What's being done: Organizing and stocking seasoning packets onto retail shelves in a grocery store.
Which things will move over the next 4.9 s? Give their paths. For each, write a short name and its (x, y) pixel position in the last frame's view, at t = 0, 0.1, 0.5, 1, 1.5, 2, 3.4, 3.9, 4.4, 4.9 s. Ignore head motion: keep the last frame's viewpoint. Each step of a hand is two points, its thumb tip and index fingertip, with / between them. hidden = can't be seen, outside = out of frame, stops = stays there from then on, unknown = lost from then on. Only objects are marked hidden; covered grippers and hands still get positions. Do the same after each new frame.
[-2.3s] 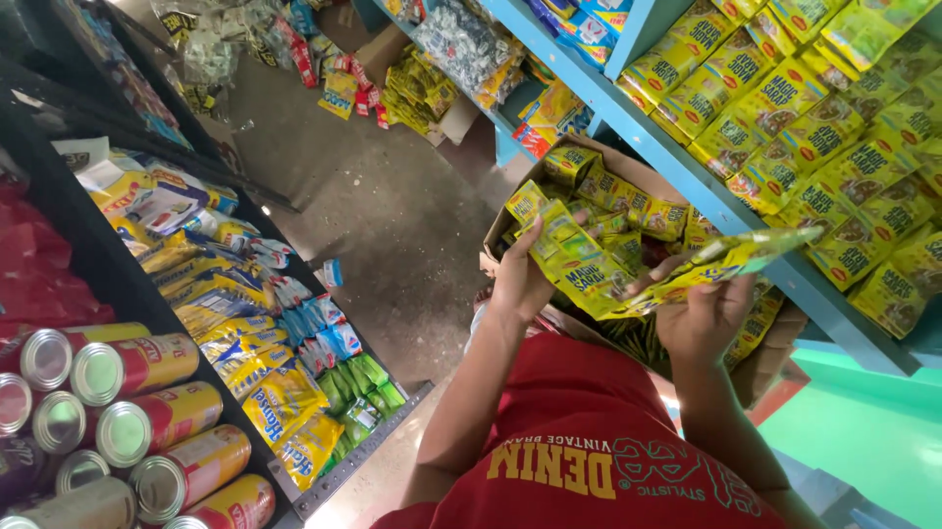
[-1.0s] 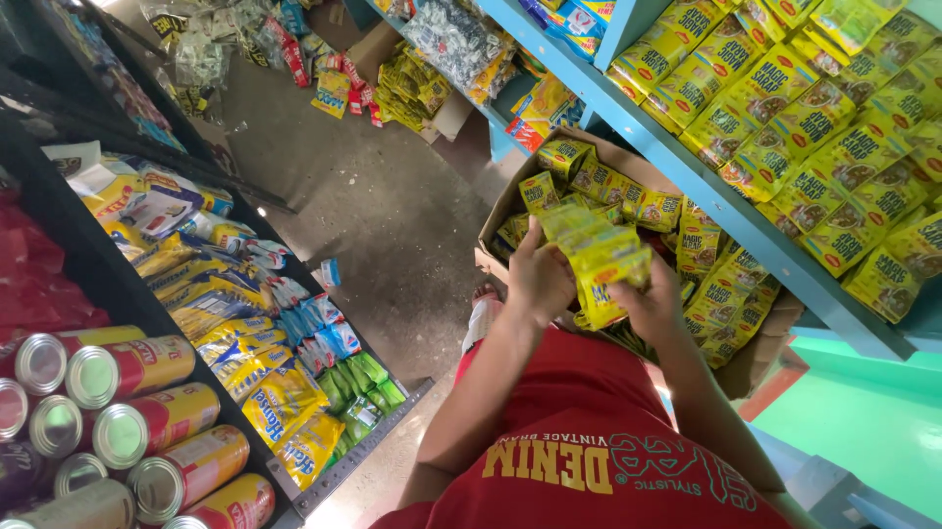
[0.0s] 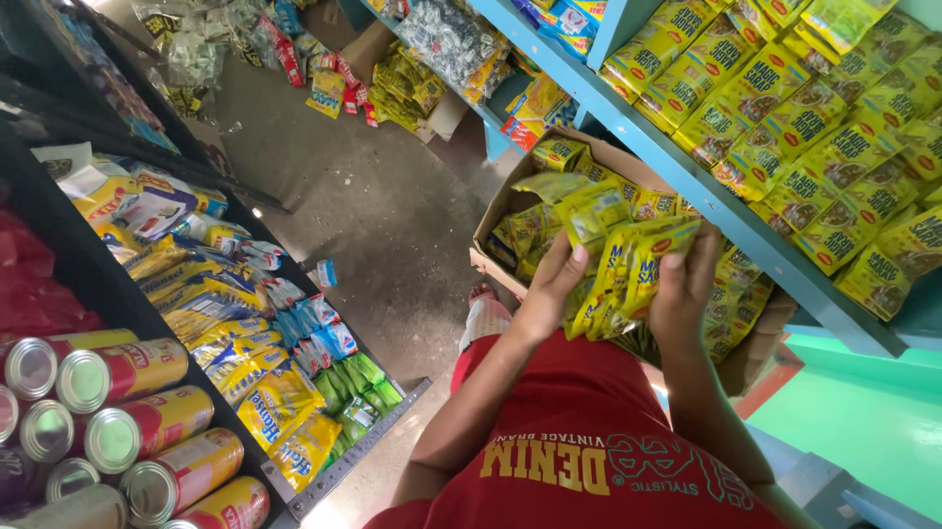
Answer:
first bunch of yellow Magic Sarap sachet strips: (618, 262) (609, 253) (583, 242) (592, 246) (624, 308) (647, 269) (865, 127) (847, 92) (832, 94) (825, 92)
left hand: (584, 240)/(582, 211) (584, 243)/(577, 202) (566, 218)/(549, 176) (563, 229)/(584, 211) (587, 237)/(597, 233) (609, 248)/(618, 230) (851, 100)/(856, 64) (791, 75)/(828, 34) (790, 79)/(822, 42) (800, 71)/(810, 51)
right hand: (674, 251)/(672, 220) (661, 244)/(660, 214) (624, 263)/(605, 244) (618, 249)/(612, 221) (641, 382)/(661, 324) (697, 251)/(694, 228) outside/(918, 103) outside outside outside

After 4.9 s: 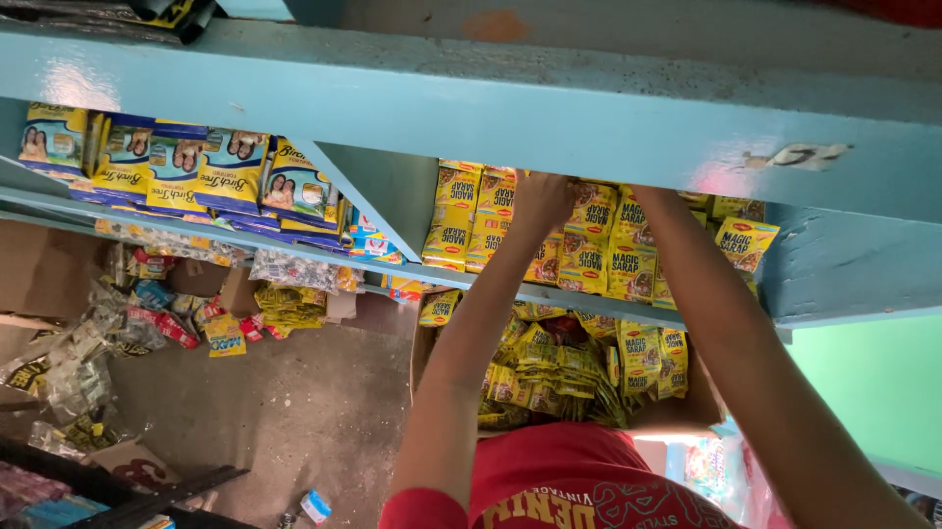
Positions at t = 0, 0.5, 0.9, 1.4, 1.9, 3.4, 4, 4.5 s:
first bunch of yellow Magic Sarap sachet strips: (596, 184) (598, 151) stops
second bunch of yellow Magic Sarap sachet strips: (548, 370) (548, 370) (548, 370) (525, 423) (518, 432) (526, 457) (585, 468) (542, 467)
left hand: (568, 184)/(563, 168) (561, 209)/(558, 166) (504, 376)/(494, 355) (535, 429)/(524, 414) (462, 443)/(485, 447) (502, 464)/(516, 422) (516, 380)/(519, 375) (481, 409)/(484, 396)
right hand: (650, 144)/(661, 127) (642, 225)/(640, 218) (583, 388)/(593, 345) (552, 415)/(543, 395) (510, 397)/(508, 394) (547, 468)/(546, 443) outside/(658, 519) (610, 453)/(598, 410)

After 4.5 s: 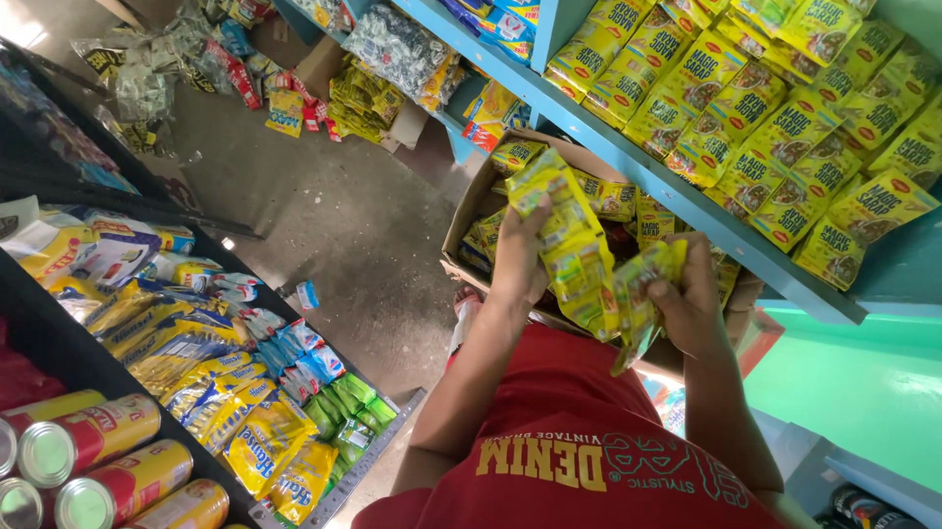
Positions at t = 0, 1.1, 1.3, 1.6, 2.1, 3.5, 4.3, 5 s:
second bunch of yellow Magic Sarap sachet strips: (586, 264) (573, 262) (572, 263) (569, 258) (652, 250) (656, 276) (609, 258) (542, 281)
left hand: (544, 201)/(547, 197) (538, 207)/(547, 191) (532, 205)/(539, 186) (518, 195)/(514, 186) (590, 257)/(551, 251) (596, 254)/(593, 231) (630, 284)/(577, 237) (515, 266)/(531, 252)
right hand: (661, 278)/(664, 245) (587, 276)/(585, 268) (579, 292)/(587, 282) (599, 293)/(602, 290) (709, 274)/(689, 209) (736, 226)/(694, 214) (613, 238)/(619, 198) (585, 269)/(575, 240)

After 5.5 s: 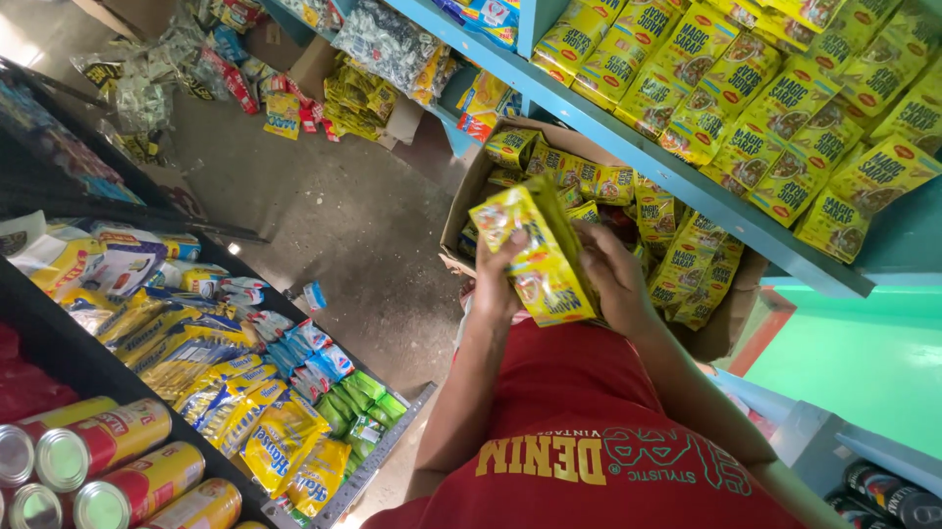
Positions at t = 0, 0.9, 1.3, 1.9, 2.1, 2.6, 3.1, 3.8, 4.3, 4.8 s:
second bunch of yellow Magic Sarap sachet strips: (536, 256) (548, 284) (551, 289) (543, 267) (563, 267) (576, 261) (584, 269) (603, 268) (600, 268) (596, 254)
left hand: (524, 235)/(513, 216) (519, 260)/(538, 259) (510, 266)/(531, 270) (510, 246)/(528, 245) (548, 254)/(560, 249) (586, 232)/(569, 204) (561, 241)/(571, 248) (573, 231)/(590, 230) (580, 220)/(568, 226) (548, 232)/(553, 218)
right hand: (585, 257)/(570, 235) (605, 249)/(598, 245) (605, 263)/(599, 219) (593, 255)/(580, 235) (605, 244)/(590, 228) (596, 252)/(604, 215) (620, 244)/(633, 222) (617, 258)/(652, 226) (626, 278)/(646, 237) (628, 254)/(687, 230)

